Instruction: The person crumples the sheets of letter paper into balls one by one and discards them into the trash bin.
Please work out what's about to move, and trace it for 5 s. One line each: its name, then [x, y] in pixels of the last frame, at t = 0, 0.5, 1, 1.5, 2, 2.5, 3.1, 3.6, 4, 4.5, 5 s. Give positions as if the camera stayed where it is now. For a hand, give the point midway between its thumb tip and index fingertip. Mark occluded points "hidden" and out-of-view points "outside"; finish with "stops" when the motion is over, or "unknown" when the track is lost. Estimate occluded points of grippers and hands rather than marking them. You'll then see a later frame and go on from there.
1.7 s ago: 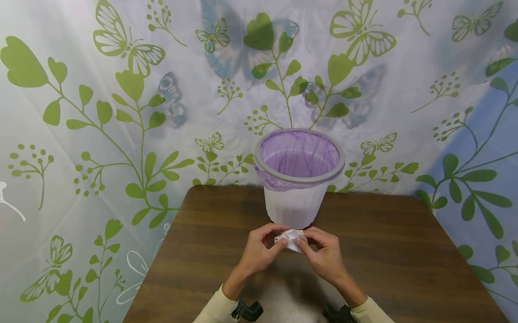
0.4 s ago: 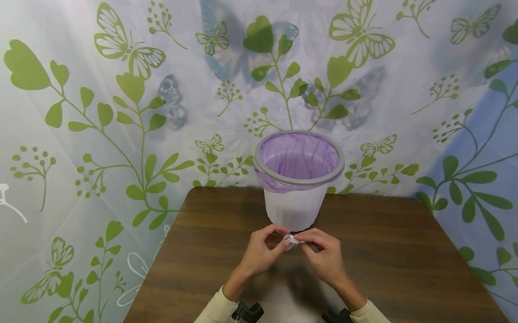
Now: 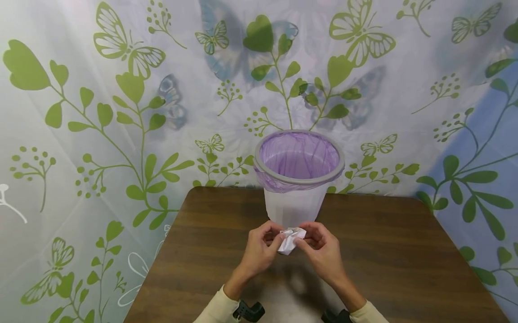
right hand: [301, 235] [293, 238] [292, 244] [295, 245] [299, 238] [299, 239] [297, 239] [298, 237] stops

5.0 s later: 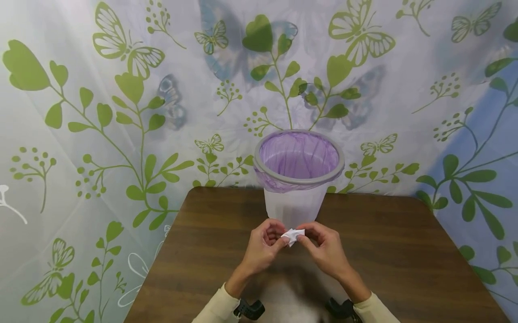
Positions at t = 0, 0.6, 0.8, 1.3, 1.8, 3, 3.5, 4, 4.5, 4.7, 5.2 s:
crumpled white paper: [292, 236] [292, 232] [290, 228] [290, 232] [291, 233] [288, 232] [289, 224] [292, 207] [296, 180] [296, 171] [297, 158]
left hand: [292, 235] [293, 234] [290, 231] [291, 232] [293, 232] [289, 231] [290, 224] [292, 208] [296, 180] [297, 170] [298, 157]
right hand: [301, 236] [303, 230] [299, 231] [296, 231] [299, 235] [295, 234] [299, 226] [302, 208] [307, 180] [308, 171] [308, 158]

